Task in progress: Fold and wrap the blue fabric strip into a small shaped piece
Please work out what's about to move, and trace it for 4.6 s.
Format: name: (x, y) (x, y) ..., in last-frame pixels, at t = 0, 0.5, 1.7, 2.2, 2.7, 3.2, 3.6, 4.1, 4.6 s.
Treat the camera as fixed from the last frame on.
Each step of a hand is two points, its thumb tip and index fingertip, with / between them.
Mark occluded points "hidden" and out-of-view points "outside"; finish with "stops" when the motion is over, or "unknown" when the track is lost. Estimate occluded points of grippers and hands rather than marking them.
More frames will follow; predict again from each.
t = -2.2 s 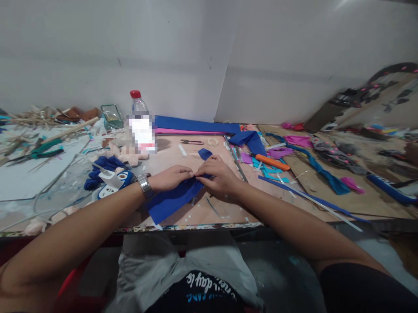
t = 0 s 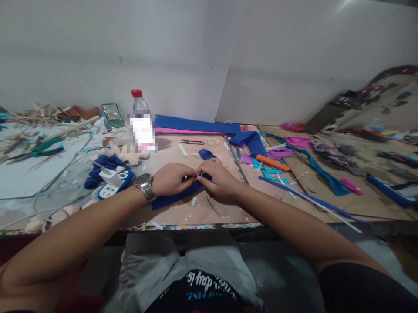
long blue fabric strip: (187, 190) (187, 190) (188, 190) (188, 189) (191, 184) (186, 190) (190, 186) stops

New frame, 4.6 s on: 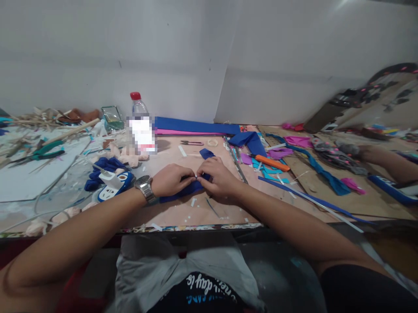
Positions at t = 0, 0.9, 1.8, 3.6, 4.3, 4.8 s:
long blue fabric strip: (192, 188) (196, 181) (192, 185) (196, 179) (193, 189) (194, 188)
right hand: (198, 178)/(198, 179) (197, 174)/(199, 175) (197, 176)/(196, 175) (205, 165)/(204, 165) (197, 179)/(196, 178) (196, 178)/(194, 179)

